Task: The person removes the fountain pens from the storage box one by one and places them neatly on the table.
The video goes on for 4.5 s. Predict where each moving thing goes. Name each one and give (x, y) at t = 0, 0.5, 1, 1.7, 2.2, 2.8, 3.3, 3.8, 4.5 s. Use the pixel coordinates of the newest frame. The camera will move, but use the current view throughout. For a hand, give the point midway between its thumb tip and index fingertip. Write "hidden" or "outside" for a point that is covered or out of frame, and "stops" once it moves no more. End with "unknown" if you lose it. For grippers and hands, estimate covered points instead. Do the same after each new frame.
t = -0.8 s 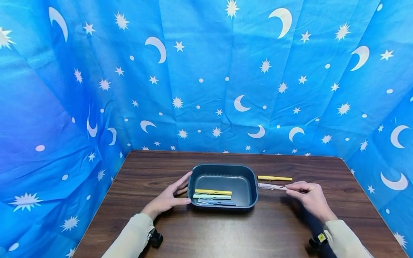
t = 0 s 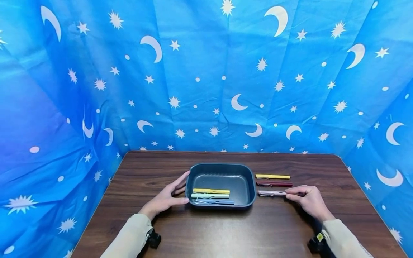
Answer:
right hand: (274, 191) (275, 191) (273, 192) (273, 191) (273, 190) (274, 190) (275, 182) (262, 173) (250, 171)

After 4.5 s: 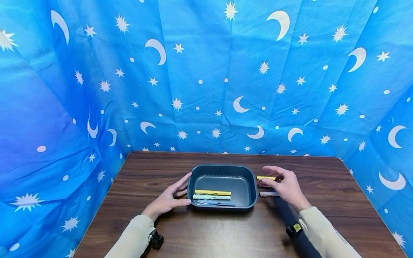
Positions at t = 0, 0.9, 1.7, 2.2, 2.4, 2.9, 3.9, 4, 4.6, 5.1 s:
right hand: (252, 172) (227, 162) (212, 170) (210, 178) (211, 181) (210, 184) (211, 189) (211, 189) (211, 187) (210, 183)

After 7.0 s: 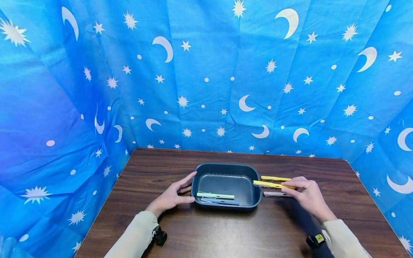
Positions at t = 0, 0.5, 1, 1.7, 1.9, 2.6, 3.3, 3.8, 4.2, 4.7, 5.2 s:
yellow fountain pen: (274, 185) (282, 193) (286, 199) (285, 204) stops
right hand: (271, 185) (278, 192) (283, 197) (282, 202) (282, 202) (281, 202) (281, 202) (281, 200) (283, 187) (273, 175) (250, 168)

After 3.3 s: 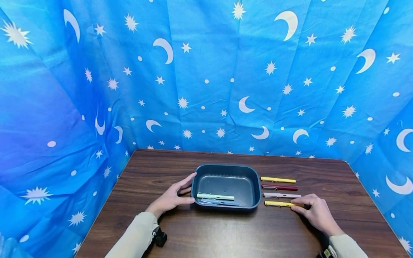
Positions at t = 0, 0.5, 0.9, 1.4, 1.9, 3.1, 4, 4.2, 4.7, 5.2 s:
right hand: (281, 202) (281, 200) (283, 187) (273, 176) (250, 169) (218, 176) (211, 188) stops

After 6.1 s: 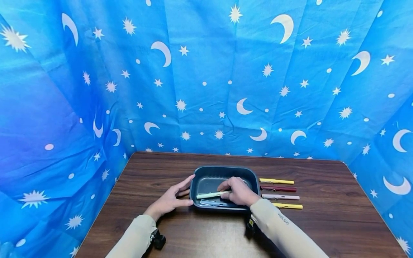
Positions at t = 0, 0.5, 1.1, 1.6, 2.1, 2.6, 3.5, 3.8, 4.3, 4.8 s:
mint green fountain pen: (215, 194) (217, 190) (217, 188) (218, 187) (219, 187) (221, 187) (225, 186) (233, 185) (248, 187) (267, 191)
right hand: (210, 191) (212, 188) (212, 187) (212, 187) (213, 186) (216, 186) (220, 186) (227, 184) (242, 186) (260, 190)

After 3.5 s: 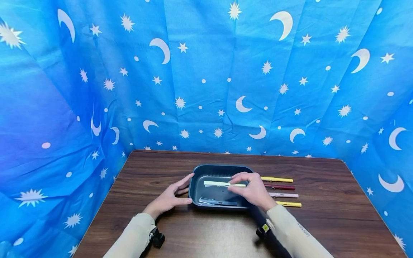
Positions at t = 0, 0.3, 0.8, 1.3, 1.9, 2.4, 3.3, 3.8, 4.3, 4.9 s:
mint green fountain pen: (225, 184) (232, 183) (247, 184) (266, 188) (281, 197) (285, 206) (284, 214) stops
right hand: (219, 184) (226, 182) (241, 184) (259, 188) (274, 196) (279, 205) (278, 212) stops

